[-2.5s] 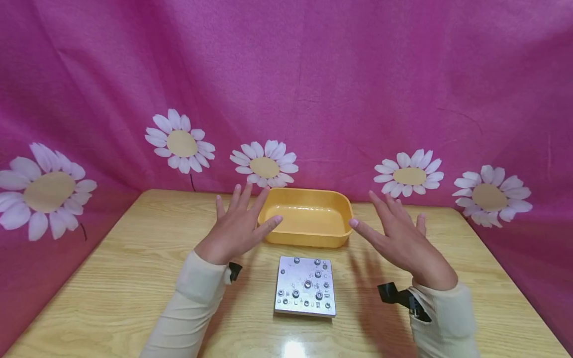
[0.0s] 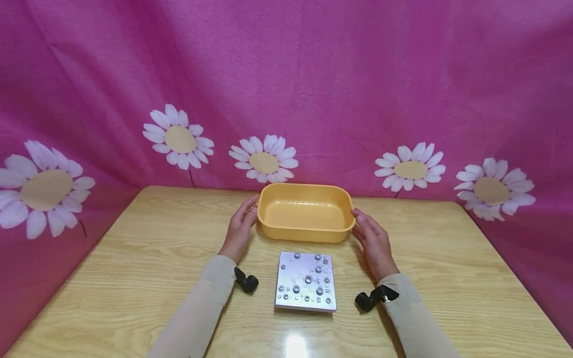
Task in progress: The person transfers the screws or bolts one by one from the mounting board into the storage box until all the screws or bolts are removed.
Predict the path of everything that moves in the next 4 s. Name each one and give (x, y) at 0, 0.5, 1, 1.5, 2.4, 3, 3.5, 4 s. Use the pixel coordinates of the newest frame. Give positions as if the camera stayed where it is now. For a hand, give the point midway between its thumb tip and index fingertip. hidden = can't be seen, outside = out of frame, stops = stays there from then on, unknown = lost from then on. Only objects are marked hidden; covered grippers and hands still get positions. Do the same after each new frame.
yellow plastic storage box: (306, 212) (306, 212) (306, 213) (305, 218) (305, 222) stops
left hand: (263, 201) (266, 203) (266, 206) (264, 208) stops
right hand: (358, 211) (353, 214) (353, 215) (352, 218) (353, 223) (354, 225) (354, 225) (358, 210)

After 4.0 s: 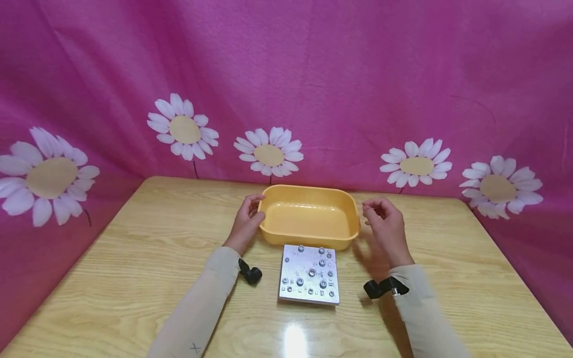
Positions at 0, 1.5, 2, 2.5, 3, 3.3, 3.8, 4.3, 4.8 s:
small silver screw: (329, 256) hidden hidden (329, 254) (327, 244) (325, 236) (321, 228) stops
right hand: (363, 205) (329, 251) (331, 251) (334, 244) (333, 234) (332, 228) (325, 224) stops

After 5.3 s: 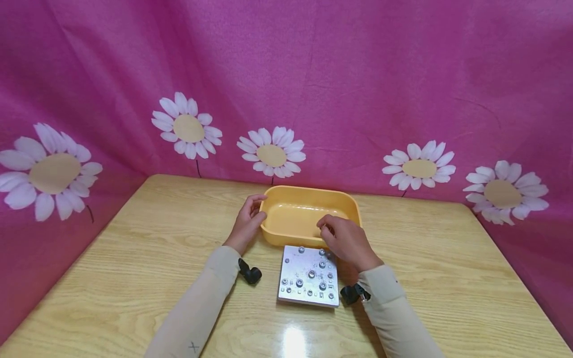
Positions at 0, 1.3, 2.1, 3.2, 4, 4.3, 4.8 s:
right hand: (322, 225) (331, 217) (334, 251) (330, 271) stops

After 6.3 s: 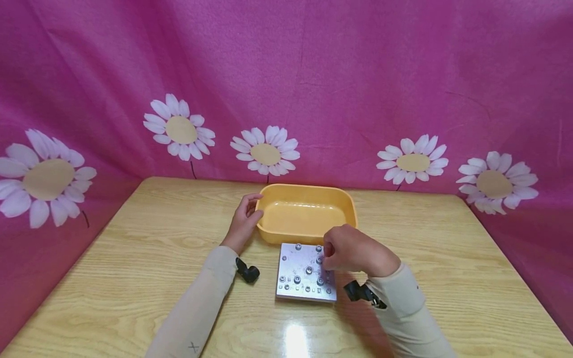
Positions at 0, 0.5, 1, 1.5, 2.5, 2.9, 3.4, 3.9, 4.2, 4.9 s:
small silver screw: (324, 265) (322, 262) (319, 252) (317, 241) (312, 216) (309, 216) (307, 220) (308, 218) (321, 231) (321, 231)
right hand: (326, 261) (325, 257) (320, 249) (322, 238) (317, 216) stops

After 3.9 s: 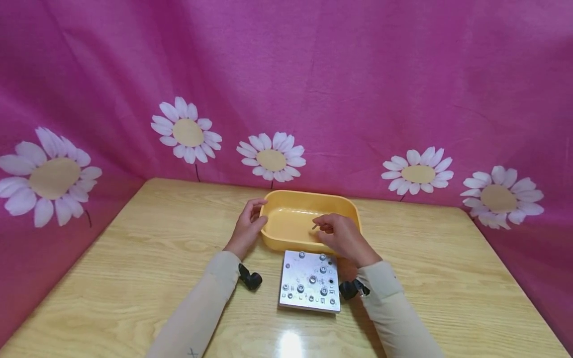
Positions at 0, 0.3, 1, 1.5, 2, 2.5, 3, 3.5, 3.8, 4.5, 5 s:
small silver screw: (315, 227) (330, 241) stops
right hand: (316, 227) (317, 225) (319, 225) (318, 225) (322, 225) (333, 249) (330, 263) (320, 273) (316, 277) (313, 277) (311, 278)

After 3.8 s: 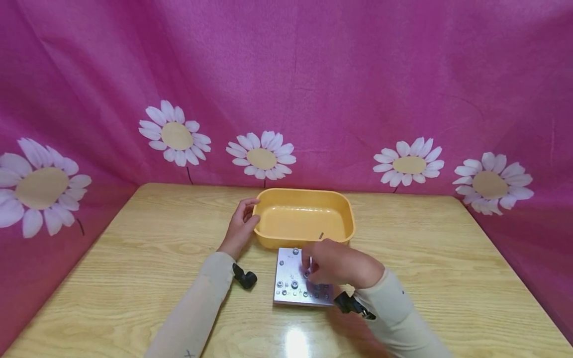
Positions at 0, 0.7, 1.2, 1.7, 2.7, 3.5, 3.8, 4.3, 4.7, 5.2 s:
large silver bolt: (306, 273) (306, 274) (304, 274) (304, 274) (303, 270) (301, 261) (297, 258) (297, 248) (302, 235) (312, 228)
right hand: (310, 272) (307, 273) (305, 274) (305, 273) (305, 268) (301, 260) (298, 257) (301, 246) (305, 232) (315, 226)

